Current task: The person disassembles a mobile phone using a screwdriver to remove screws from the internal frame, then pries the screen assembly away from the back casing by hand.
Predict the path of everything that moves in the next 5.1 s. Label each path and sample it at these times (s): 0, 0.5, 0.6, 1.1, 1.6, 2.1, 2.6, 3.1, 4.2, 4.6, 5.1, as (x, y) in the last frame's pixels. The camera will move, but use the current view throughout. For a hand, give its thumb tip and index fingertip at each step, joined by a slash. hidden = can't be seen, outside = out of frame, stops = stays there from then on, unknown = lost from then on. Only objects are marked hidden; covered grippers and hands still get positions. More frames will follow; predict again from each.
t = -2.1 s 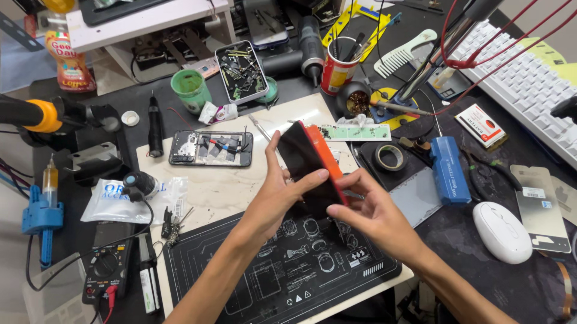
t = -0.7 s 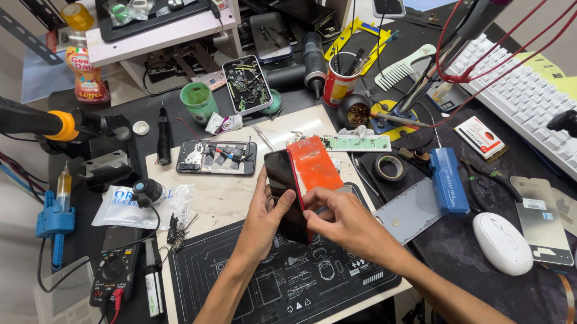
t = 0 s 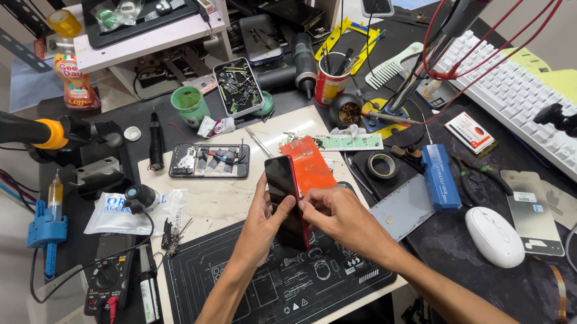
phone body with black screen and battery: (285, 202) (289, 205) (289, 206) (290, 208) (291, 211) (293, 213) (293, 213) (293, 214) (292, 212) (297, 227) (301, 236)
red phone back casing: (298, 201) (303, 205) (304, 206) (306, 208) (305, 211) (308, 212) (309, 213) (308, 213) (310, 211) (319, 212) (322, 218)
left hand: (294, 198)/(275, 164) (297, 200)/(282, 167) (297, 201)/(282, 168) (304, 212)/(287, 168) (309, 217)/(292, 173) (312, 220)/(294, 174) (313, 221)/(296, 175) (313, 221)/(295, 175) (301, 237)/(277, 168) (292, 261)/(290, 186) (289, 271)/(292, 195)
right hand: (301, 207)/(310, 220) (303, 202)/(300, 217) (304, 200)/(301, 218) (304, 195)/(307, 218) (307, 201)/(300, 157) (308, 194)/(302, 165) (309, 191)/(302, 166) (309, 190)/(304, 166) (327, 187)/(316, 187) (323, 208)/(306, 196) (321, 202)/(307, 200)

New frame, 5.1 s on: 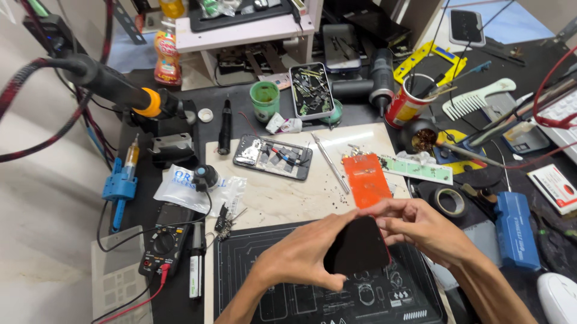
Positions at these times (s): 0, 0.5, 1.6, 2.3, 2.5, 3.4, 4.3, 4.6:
phone body with black screen and battery: (354, 251) (356, 261) (323, 207) (321, 212) (319, 211) (316, 213) (327, 208) (334, 219)
red phone back casing: (380, 239) (384, 254) (327, 205) (328, 206) (325, 205) (327, 205) (344, 192) (352, 200)
left hand: (338, 284)/(352, 208) (337, 298)/(358, 222) (328, 211)/(329, 173) (321, 216)/(321, 172) (320, 211)/(319, 173) (315, 217)/(321, 169) (336, 242)/(318, 169) (334, 247)/(338, 178)
right hand: (382, 222)/(365, 216) (381, 225)/(369, 230) (344, 261)/(334, 217) (350, 256)/(333, 212) (346, 253)/(334, 210) (351, 255)/(338, 210) (376, 233)/(358, 213) (392, 229)/(378, 203)

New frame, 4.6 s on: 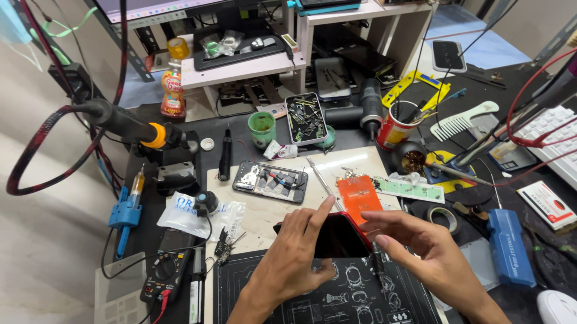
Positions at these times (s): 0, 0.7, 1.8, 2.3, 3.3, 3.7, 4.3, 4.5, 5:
phone body with black screen and battery: (326, 237) (334, 251) (335, 251) (322, 238) (317, 230) (305, 240) (308, 235) (309, 235) (292, 227)
red phone back casing: (343, 218) (338, 231) (343, 237) (334, 239) (328, 226) (319, 231) (346, 218) (348, 218) (355, 233)
left hand: (328, 265)/(327, 197) (331, 272)/(343, 215) (330, 272)/(348, 218) (333, 247)/(312, 190) (311, 219)/(327, 202) (292, 216)/(328, 209) (320, 229)/(323, 216) (321, 229)/(324, 216) (297, 215)/(299, 191)
right hand: (380, 244)/(366, 219) (378, 244)/(366, 232) (378, 241)/(372, 238) (351, 269)/(338, 216) (334, 275)/(333, 221) (326, 280)/(328, 223) (358, 253)/(351, 219) (356, 253)/(349, 218) (361, 246)/(361, 216)

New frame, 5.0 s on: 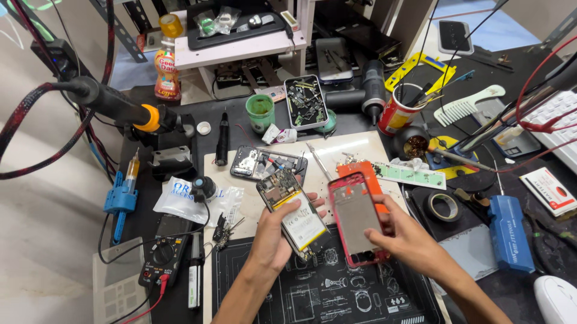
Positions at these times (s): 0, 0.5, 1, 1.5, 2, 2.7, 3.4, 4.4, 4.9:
phone body with black screen and battery: (293, 213) (291, 220) (298, 224) (317, 232) (316, 236) (318, 238) (324, 236) stops
red phone back casing: (358, 220) (338, 244) (332, 246) (345, 265) stops
left hand: (298, 201)/(300, 177) (281, 192)/(302, 177) (283, 194)/(312, 179) (317, 211)/(334, 219) (314, 208)/(334, 217) (322, 212)/(336, 222) (333, 218)/(339, 222) (332, 216)/(339, 219) (329, 215)/(338, 218)
right hand: (363, 232)/(363, 202) (345, 253)/(345, 217) (340, 255)/(339, 219) (336, 254)/(342, 235) (340, 257)/(341, 233) (339, 256)/(340, 239) (339, 246)/(346, 249) (343, 240)/(351, 246) (337, 247)/(348, 244)

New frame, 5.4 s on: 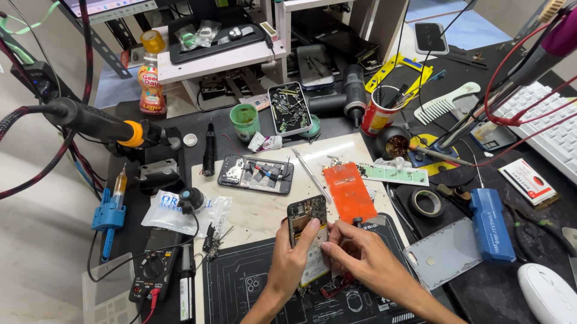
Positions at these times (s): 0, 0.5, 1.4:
left hand: (313, 222)/(323, 226) (313, 219)/(324, 226) (298, 211)/(312, 217)

